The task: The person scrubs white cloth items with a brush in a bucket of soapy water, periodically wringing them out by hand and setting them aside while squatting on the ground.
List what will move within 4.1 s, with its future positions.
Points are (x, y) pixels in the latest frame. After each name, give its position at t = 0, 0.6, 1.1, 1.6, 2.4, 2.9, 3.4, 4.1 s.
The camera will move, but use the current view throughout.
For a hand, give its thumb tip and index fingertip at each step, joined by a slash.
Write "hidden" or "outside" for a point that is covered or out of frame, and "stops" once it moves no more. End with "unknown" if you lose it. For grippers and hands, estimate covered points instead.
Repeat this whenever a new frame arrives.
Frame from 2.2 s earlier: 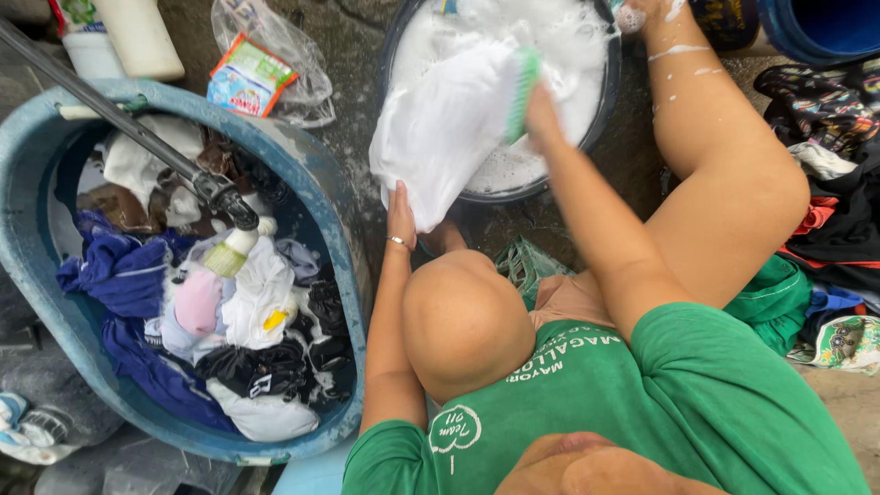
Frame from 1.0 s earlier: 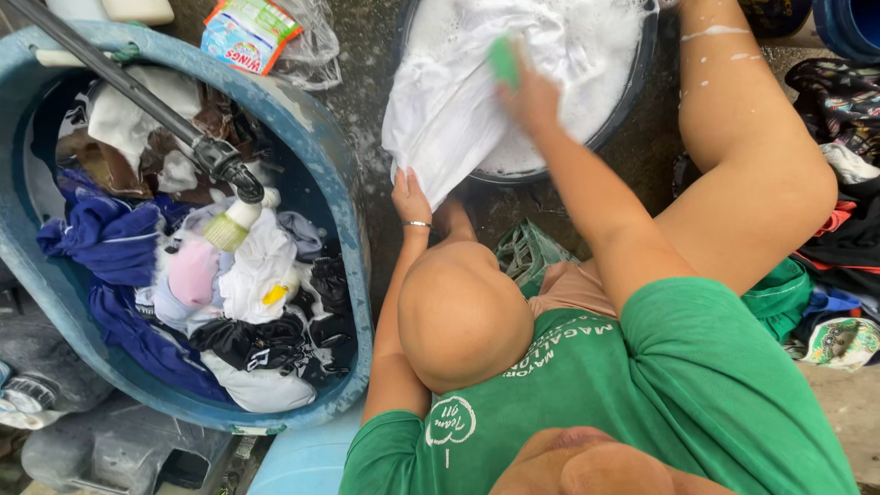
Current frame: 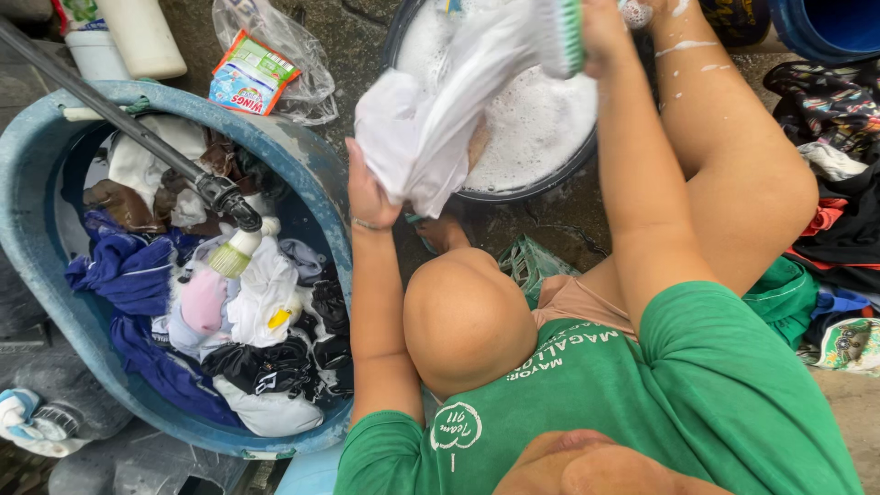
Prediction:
white cloth garment: (440, 110) (474, 125) (457, 131) (453, 134) (459, 133) (438, 146) (443, 144) (459, 139)
green scrub brush: (562, 34) (412, 190) (446, 113) (513, 48) (545, 77) (462, 100) (444, 153) (534, 95)
left hand: (343, 146)/(389, 119) (373, 199)/(389, 184) (378, 202)/(392, 187) (368, 199)/(386, 180) (415, 175)/(417, 151) (428, 209)/(418, 209) (430, 214)/(429, 206) (434, 204)/(431, 195)
right hand: (563, 3)/(552, 11) (433, 190)/(427, 154) (462, 140)/(455, 111) (504, 73)/(514, 45) (538, 62)/(525, 69) (464, 144)/(452, 116) (458, 179)/(447, 155) (541, 69)/(548, 50)

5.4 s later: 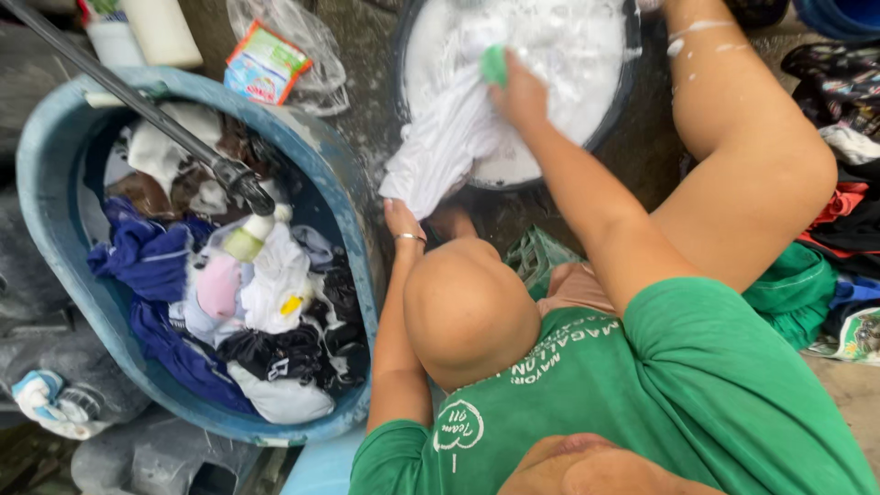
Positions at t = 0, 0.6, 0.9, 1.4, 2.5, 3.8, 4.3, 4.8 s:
white cloth garment: (447, 135) (462, 128) (468, 135) (500, 138) (580, 123) (497, 110) (489, 107) (468, 119)
green scrub brush: (495, 66) (421, 178) (565, 44) (544, 57) (879, 34) (418, 125) (395, 148) (495, 53)
left hand: (390, 190)/(392, 179) (388, 188)/(395, 173) (384, 182)/(429, 166) (458, 159)/(452, 147) (432, 205)/(409, 197) (378, 153)/(376, 153) (373, 154)/(375, 153) (370, 144)/(376, 145)
right hand: (473, 97)/(484, 75) (453, 150)/(452, 124) (558, 32)/(563, 24) (525, 41)/(512, 45) outside (450, 104)/(454, 100) (431, 125)/(428, 110) (483, 85)/(492, 48)

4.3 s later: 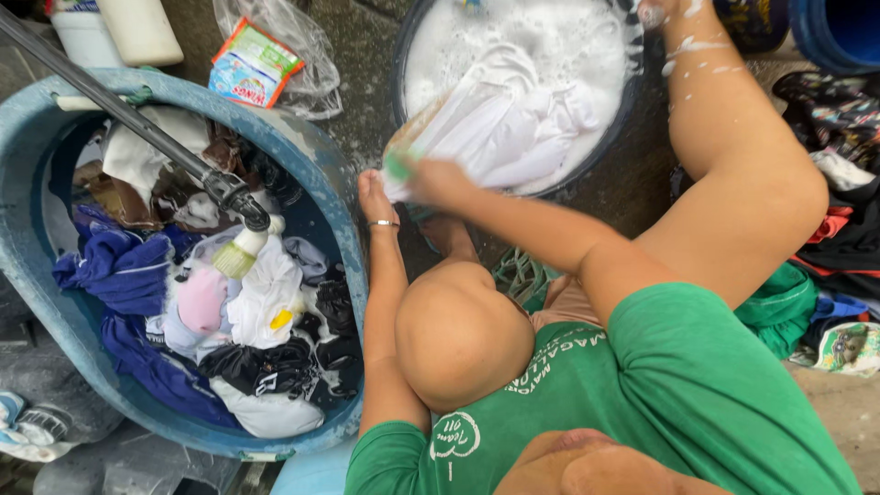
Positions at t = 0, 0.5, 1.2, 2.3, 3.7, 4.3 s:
white cloth garment: (495, 131) (474, 141) (603, 171) (515, 137) (540, 97) (749, 10)
green scrub brush: (399, 166) (508, 83) (826, 229) (643, 80) (616, 61) (616, 61)
left hand: (375, 171)/(378, 170) (374, 161)/(379, 163) (471, 227)/(460, 220) (426, 193)/(410, 182) (547, 162)/(552, 130) (558, 64)/(501, 23)
right hand: (436, 145)/(434, 129) (492, 109)/(503, 73) (754, 134)/(703, 140) (645, 43)/(638, 40) (556, 49)/(556, 64) outside/(831, 36)

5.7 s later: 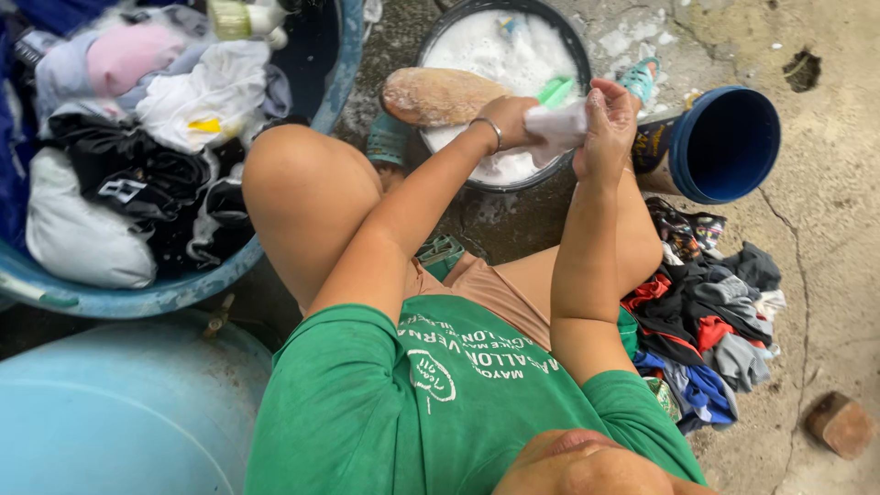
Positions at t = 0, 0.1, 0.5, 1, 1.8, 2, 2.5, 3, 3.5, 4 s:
white cloth garment: (557, 127) (560, 128) (582, 121) (569, 134) (563, 119) (556, 132) (521, 143) (464, 120) (453, 123) (474, 134)
green scrub brush: (555, 92) (555, 92) (555, 92) (555, 92) (555, 92) (555, 92) (555, 92) (556, 93) (478, 72) (422, 107)
left hand: (540, 146)/(541, 118) (530, 122)/(527, 114) (515, 106)/(521, 113) (564, 104)/(584, 114) (558, 123)/(582, 83) (546, 139)/(569, 115) (485, 129)/(487, 139) (388, 88)/(414, 92) (399, 102)/(383, 104) (399, 116)/(392, 111)
right hand: (597, 95)/(599, 89) (626, 96)/(632, 87) (682, 100)/(703, 82) (513, 159)/(517, 138) (595, 155)/(592, 104) (575, 157)/(587, 109) (585, 165)/(580, 165) (554, 100)/(568, 88) (469, 88)/(498, 78) (436, 125)/(457, 92)

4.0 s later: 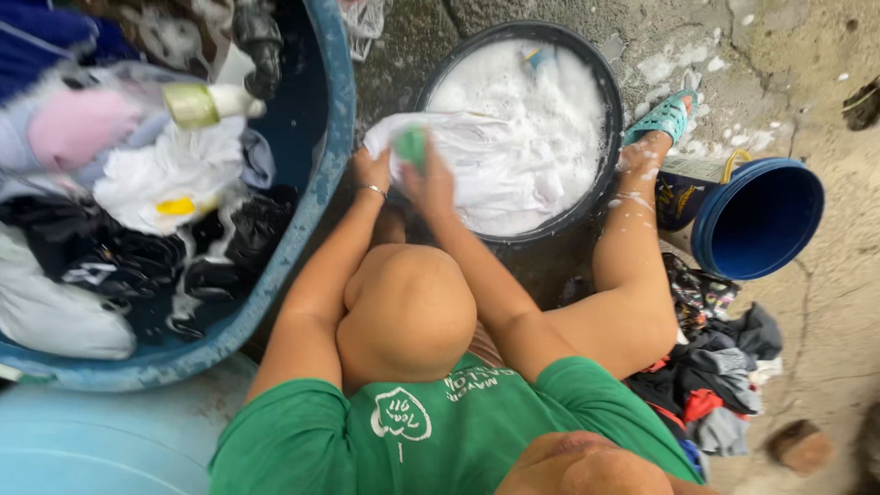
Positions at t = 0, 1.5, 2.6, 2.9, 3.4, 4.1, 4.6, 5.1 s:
white cloth garment: (467, 165) (472, 164) (468, 170) (469, 166) (474, 166) (466, 161) (441, 151) (448, 151)
green scrub brush: (410, 146) (437, 167) (508, 170) (528, 151) (544, 164) (391, 159) (433, 149) (515, 137)
left hand: (389, 145)/(382, 138) (402, 147)/(374, 139) (416, 145)/(390, 139) (415, 144)/(388, 141) (416, 122)/(436, 123) (378, 134)/(373, 134) (368, 132)/(382, 130) (375, 134)/(386, 134)
right hand: (426, 159)/(449, 126) (449, 171)/(475, 149) (486, 170)/(521, 155) (511, 153)/(542, 136) (566, 145)/(557, 140) (404, 172)/(425, 134) (455, 153)/(483, 121) (491, 139)/(523, 115)

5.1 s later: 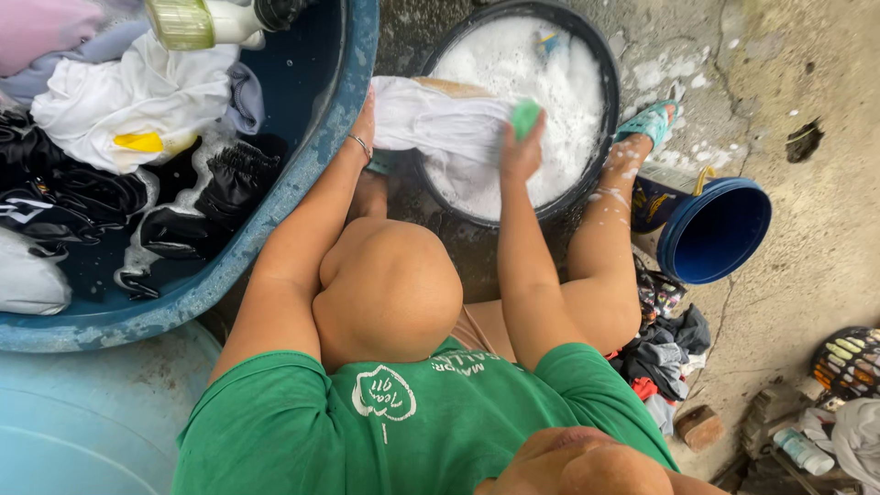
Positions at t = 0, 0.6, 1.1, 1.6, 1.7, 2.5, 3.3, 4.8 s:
white cloth garment: (443, 127) (447, 134) (434, 134) (445, 131) (443, 131) (465, 141) (512, 131) (454, 124)
green scrub brush: (524, 120) (388, 136) (450, 136) (533, 133) (533, 139) (550, 162) (602, 182) (413, 132)
left hand: (372, 92)/(381, 95) (371, 100)/(391, 104) (373, 101)/(376, 99) (373, 100)/(375, 93) (373, 99)/(375, 92) (411, 96)/(403, 99) (500, 152)/(505, 95) (393, 125)/(392, 110)
right hand: (491, 122)/(527, 104) (401, 155)/(424, 121) (446, 149)/(476, 123) (501, 134)/(520, 128) (502, 138)/(540, 125) (552, 143)/(570, 134) (602, 168)/(593, 158) (422, 144)/(447, 121)

